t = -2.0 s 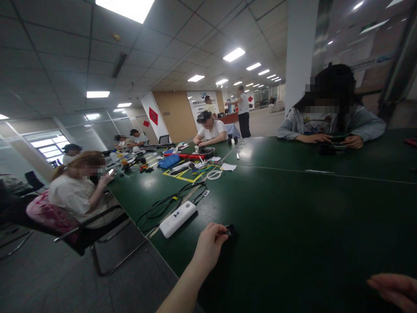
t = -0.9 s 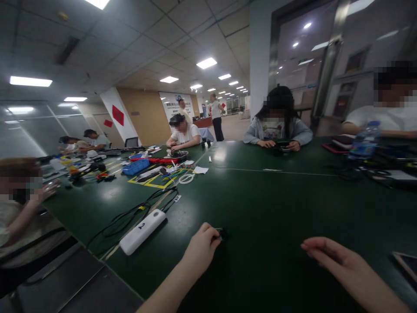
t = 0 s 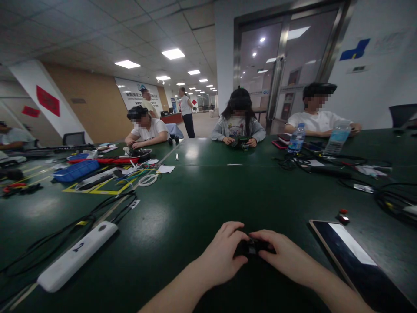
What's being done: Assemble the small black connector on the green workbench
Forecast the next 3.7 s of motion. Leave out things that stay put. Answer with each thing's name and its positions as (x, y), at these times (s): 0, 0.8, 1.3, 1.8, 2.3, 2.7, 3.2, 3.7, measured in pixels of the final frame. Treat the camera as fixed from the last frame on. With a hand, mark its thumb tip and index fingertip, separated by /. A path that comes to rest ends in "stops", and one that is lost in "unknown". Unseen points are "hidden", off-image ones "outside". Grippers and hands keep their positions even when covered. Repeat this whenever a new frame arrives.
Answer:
small black connector body: (253, 247) (252, 247) (250, 245) (250, 246) (245, 243) (243, 242) (246, 244) (246, 244)
tiny gray connector insert: (251, 250) (251, 250) (251, 249) (250, 250) (277, 219) (267, 225) (253, 234) (249, 241)
left hand: (243, 262)/(250, 242) (245, 257)/(250, 240) (245, 256)/(249, 239) (244, 258)/(248, 239) (242, 258)/(245, 236) (241, 256)/(245, 238) (244, 255)/(249, 240) (251, 251)/(249, 244)
right hand: (261, 252)/(246, 237) (259, 252)/(250, 251) (259, 252)/(251, 251) (258, 252)/(251, 252) (282, 221)/(276, 214) (271, 227)/(263, 221) (257, 238)/(250, 232) (256, 243)/(251, 241)

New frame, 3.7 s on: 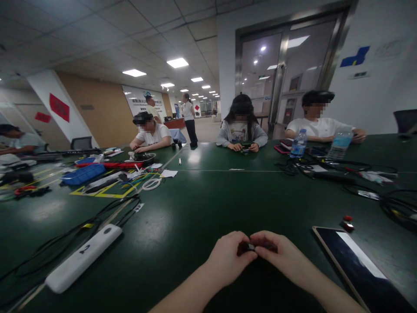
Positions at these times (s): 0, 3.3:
small black connector body: (248, 250) (156, 236)
left hand: (254, 257)/(252, 250) (154, 241)/(152, 239)

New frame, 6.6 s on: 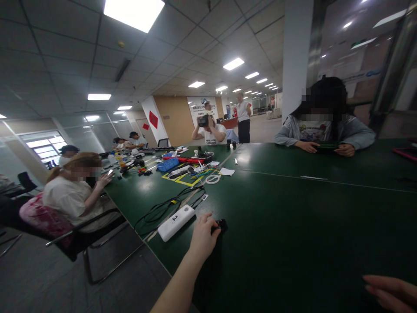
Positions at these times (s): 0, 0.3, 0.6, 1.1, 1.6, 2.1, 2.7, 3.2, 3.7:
small black connector body: (222, 225) (255, 238) (381, 310) (370, 307) (357, 298) (370, 308) (370, 306) (354, 295) (359, 295)
tiny gray connector insert: hidden hidden hidden (369, 309) hidden hidden hidden (410, 282) (410, 279)
left hand: (217, 230)/(217, 228) (252, 246)/(254, 243) outside/(361, 302) outside/(358, 297) (341, 300)/(350, 296) (345, 307)/(356, 296) outside/(370, 293) outside/(358, 278) (347, 292)/(353, 283)

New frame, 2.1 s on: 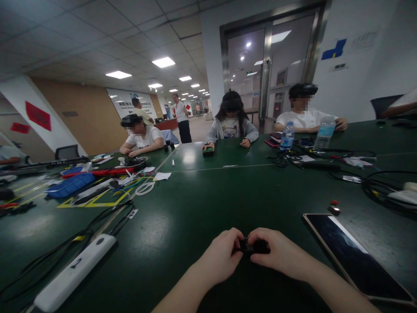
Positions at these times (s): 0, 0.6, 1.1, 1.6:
left hand: (240, 255)/(245, 244) (247, 259)/(250, 237) (243, 260)/(245, 231) (239, 245)/(242, 236)
right hand: (254, 257)/(248, 248) (251, 251)/(248, 246) (267, 214)/(266, 213) (268, 213)/(265, 212)

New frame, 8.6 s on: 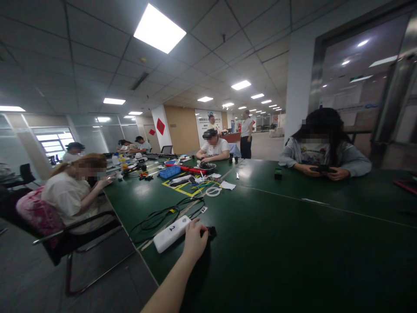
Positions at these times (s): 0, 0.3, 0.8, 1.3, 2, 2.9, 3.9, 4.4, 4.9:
small black connector body: (212, 232) (210, 229) (224, 241) (315, 301) outside outside outside outside outside
left hand: (205, 232)/(207, 233) (207, 231)/(210, 227) (222, 244)/(227, 238) (312, 303)/(316, 295) outside outside outside outside outside

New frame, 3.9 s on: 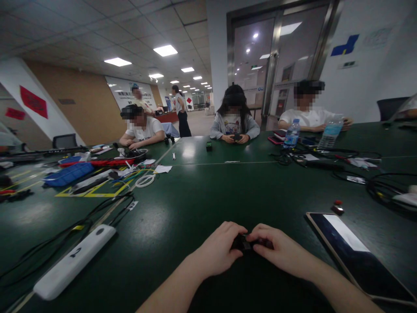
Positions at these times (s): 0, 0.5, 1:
left hand: (241, 256)/(249, 234) (248, 257)/(249, 246) (246, 251)/(249, 241)

